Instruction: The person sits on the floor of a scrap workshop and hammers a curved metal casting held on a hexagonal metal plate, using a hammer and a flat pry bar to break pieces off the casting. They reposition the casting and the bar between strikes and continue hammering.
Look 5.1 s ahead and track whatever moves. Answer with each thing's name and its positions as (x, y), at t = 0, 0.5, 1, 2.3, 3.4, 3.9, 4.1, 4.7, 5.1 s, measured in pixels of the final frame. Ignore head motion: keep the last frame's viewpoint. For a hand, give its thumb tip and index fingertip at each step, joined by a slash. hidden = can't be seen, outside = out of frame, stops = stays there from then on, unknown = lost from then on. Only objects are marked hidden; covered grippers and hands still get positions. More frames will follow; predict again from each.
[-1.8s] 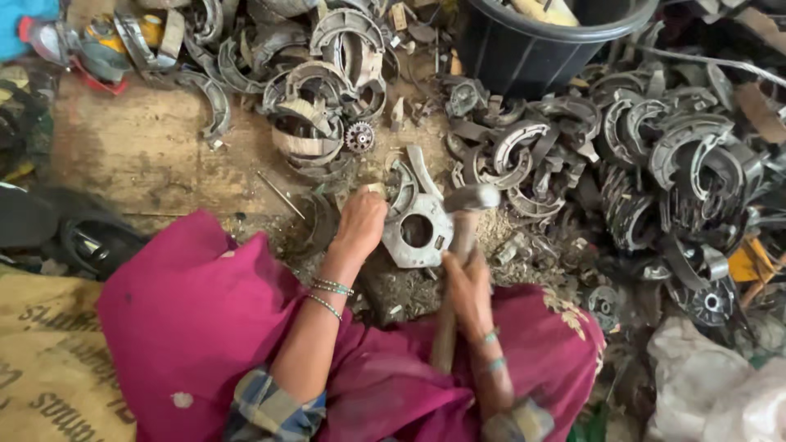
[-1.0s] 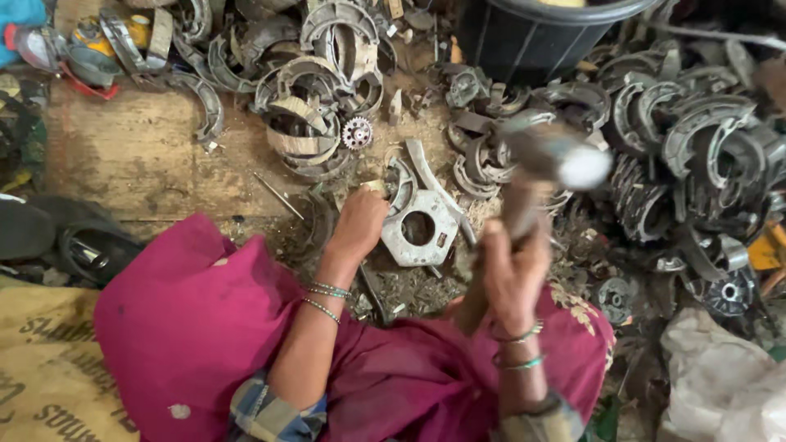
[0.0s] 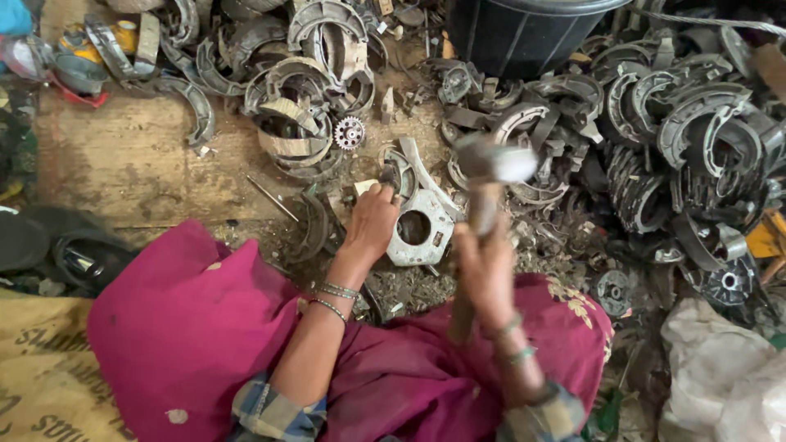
wooden-handled hammer: (481, 215) (577, 229) (468, 231) (464, 243) stops
curved metal brake shoe casting: (403, 177) (405, 182) (409, 177) (402, 174) (410, 185) (411, 187) (408, 187) (416, 178) (424, 206)
left hand: (400, 203)/(392, 208) (407, 207)/(404, 200) (406, 211)/(398, 209) (401, 195)/(395, 192) (416, 215)/(414, 211) (386, 191)/(412, 163) (393, 194)/(415, 165) (407, 193)/(421, 177) (416, 209)/(427, 188)
right hand: (461, 229)/(472, 225) (542, 239)/(562, 234) (455, 247)/(467, 244) (450, 243)/(467, 235) (457, 245)/(457, 244) (458, 246)/(462, 247) (459, 246)/(461, 246) stops

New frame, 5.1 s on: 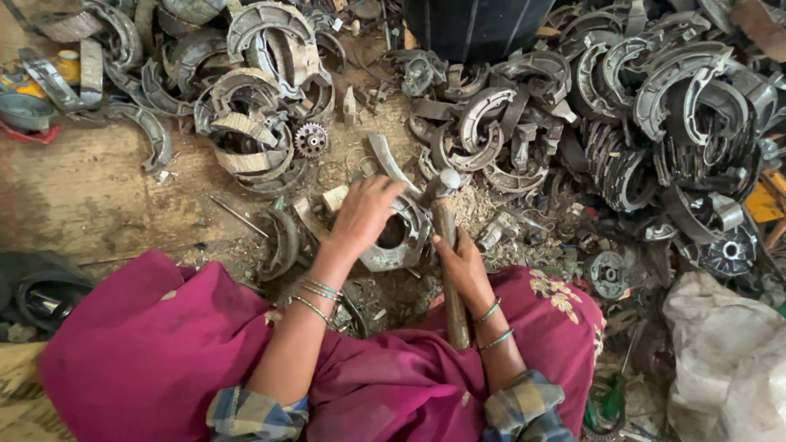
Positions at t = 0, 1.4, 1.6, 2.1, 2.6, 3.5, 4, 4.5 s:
wooden-handled hammer: (447, 237) (496, 220) (439, 252) (480, 232) (575, 212) (439, 243) (581, 215) (488, 219)
curved metal brake shoe casting: (400, 204) (381, 197) stops
left hand: (392, 207)/(401, 184) (368, 179)/(345, 194) (370, 179)/(347, 193) (366, 178)/(347, 194) stops
right hand: (437, 238)/(442, 234) (471, 246)/(479, 239) (422, 253)/(435, 239) (455, 254)/(477, 231) (527, 254)/(543, 233) (428, 261)/(432, 259) (526, 260)/(545, 238) (473, 249)/(479, 231)

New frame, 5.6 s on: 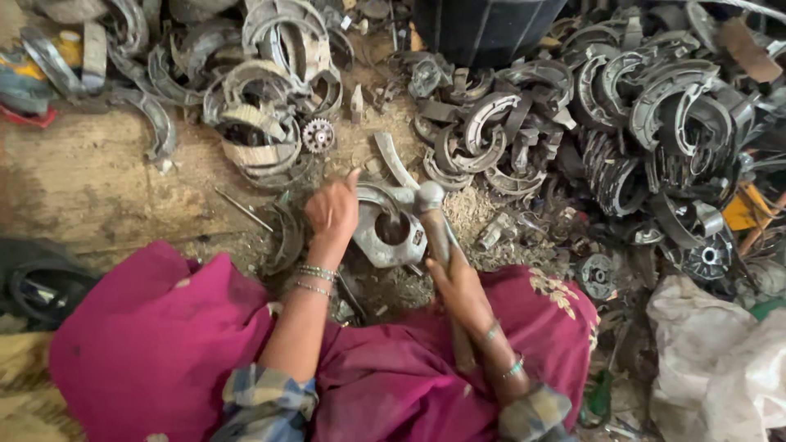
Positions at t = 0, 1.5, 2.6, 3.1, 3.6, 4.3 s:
wooden-handled hammer: (440, 252) (449, 246) (496, 225) (449, 239) (443, 238) (452, 246)
curved metal brake shoe casting: (377, 195) (405, 207) (408, 212) stops
left hand: (359, 171)/(340, 187) (392, 226)/(391, 217) (391, 248)/(392, 241) stops
right hand: (435, 258)/(445, 253) (438, 249)/(439, 240) (484, 248)/(490, 239) (439, 245)/(447, 233) (442, 237)/(455, 230) (441, 246)/(451, 234)

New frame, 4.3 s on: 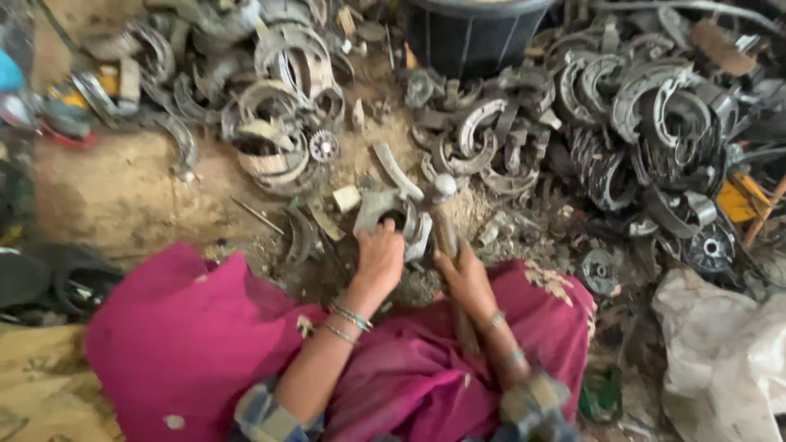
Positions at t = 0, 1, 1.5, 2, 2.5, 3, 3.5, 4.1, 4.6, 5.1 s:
wooden-handled hammer: (450, 246) (538, 206) (459, 241) (473, 217) (579, 187) (459, 246) (530, 262) (597, 222) stops
curved metal brake shoe casting: (411, 217) (412, 218) (412, 217) (412, 221) (411, 220) (411, 219) (410, 215) (398, 217) (378, 193) (384, 197)
left hand: (395, 247)/(397, 246) (392, 248)/(396, 249) (392, 254)/(394, 248) (395, 249)/(397, 252) (393, 250)/(396, 253) (390, 247)/(393, 249) (407, 258)/(407, 215) (395, 241)/(392, 217) (378, 208)/(364, 188) (379, 217)/(369, 194)
right hand: (439, 245)/(449, 235) (517, 228)/(522, 221) (448, 251)/(463, 237) (453, 237)/(461, 242) (540, 224)/(553, 210) (452, 251)/(455, 246) (538, 250)/(526, 251) (550, 215)/(543, 211) (450, 252)/(461, 240) (439, 250)/(446, 251)

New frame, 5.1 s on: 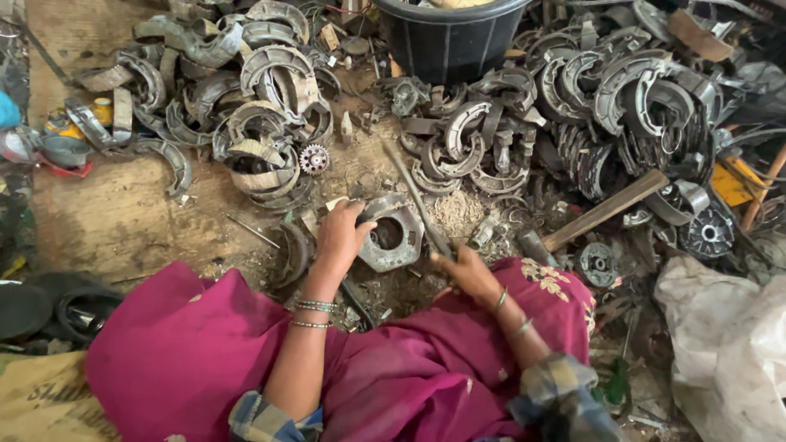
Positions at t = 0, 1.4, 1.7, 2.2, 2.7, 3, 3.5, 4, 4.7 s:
long flat metal pry bar: (420, 206) (414, 214) (560, 119) (457, 181) (414, 211) (577, 146) (442, 195) (408, 199) (426, 223)
left hand: (374, 226)/(362, 204) (371, 222)/(365, 208) (372, 222)/(368, 210) (369, 222)/(368, 212) (380, 228)/(378, 217) (378, 226)/(378, 216) (376, 226)/(376, 216) (379, 226)/(379, 218) (373, 227)/(372, 221)
right hand: (436, 255)/(443, 256) (438, 268)/(443, 263) (503, 230)/(504, 225) (456, 254)/(465, 254) (452, 265)/(462, 247) (524, 238)/(524, 232) (452, 264)/(461, 258) (446, 261)/(445, 266) (448, 266)/(456, 263)

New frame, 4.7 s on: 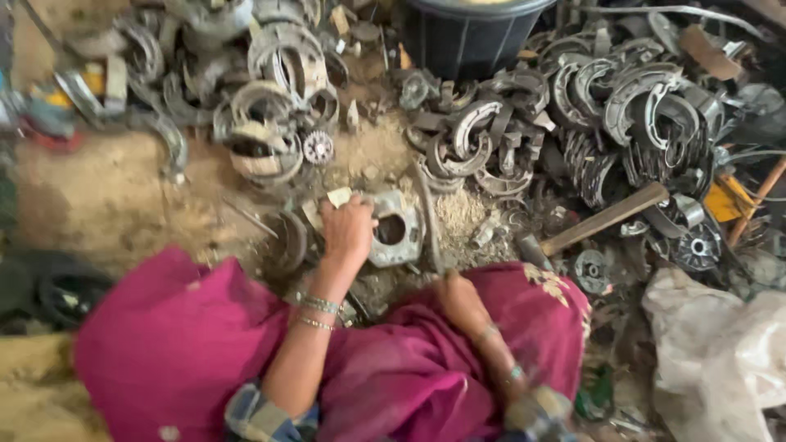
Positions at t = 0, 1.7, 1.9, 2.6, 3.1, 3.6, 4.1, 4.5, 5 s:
long flat metal pry bar: (430, 221) (681, 248) (451, 186) (417, 211) (673, 265) (655, 180) (496, 169) (593, 200) (675, 234)
right hand: (444, 263)/(452, 261) (575, 273)/(567, 250) (453, 269)/(460, 254) (454, 271)/(458, 261) (542, 263)/(532, 254) (555, 255)/(539, 250) (476, 253)/(478, 260) (473, 266)/(480, 255) (574, 258)/(564, 246)

